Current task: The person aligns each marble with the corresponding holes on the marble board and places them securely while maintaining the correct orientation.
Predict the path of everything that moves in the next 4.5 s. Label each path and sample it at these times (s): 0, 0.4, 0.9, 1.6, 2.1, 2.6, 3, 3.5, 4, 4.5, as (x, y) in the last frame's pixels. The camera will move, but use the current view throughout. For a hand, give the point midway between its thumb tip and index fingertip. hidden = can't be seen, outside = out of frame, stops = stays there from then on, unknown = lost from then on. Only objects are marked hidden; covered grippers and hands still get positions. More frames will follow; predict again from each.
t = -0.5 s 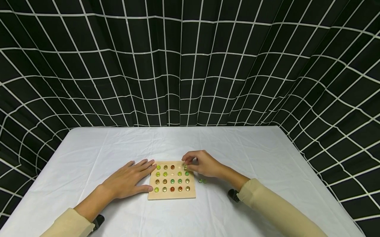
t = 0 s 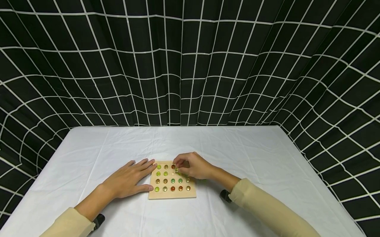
light green glass marble: (205, 181) (205, 181) (205, 181) (205, 181) (205, 181) (205, 181) (205, 180) (202, 176) (195, 168) (188, 166)
right hand: (179, 169) (176, 171) (175, 172) (190, 167) (199, 171) (206, 179) (206, 180) (205, 176) (197, 168) (191, 164)

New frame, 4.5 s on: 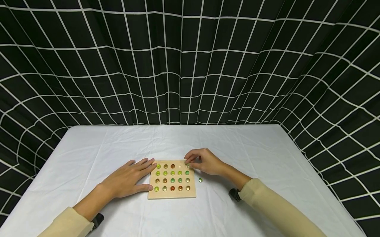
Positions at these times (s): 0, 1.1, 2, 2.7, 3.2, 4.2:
green glass marble: (200, 180) (200, 180) (200, 180) (200, 180) (197, 174) (184, 164)
right hand: (190, 164) (191, 164) (203, 178) (202, 178) (200, 172) (187, 163)

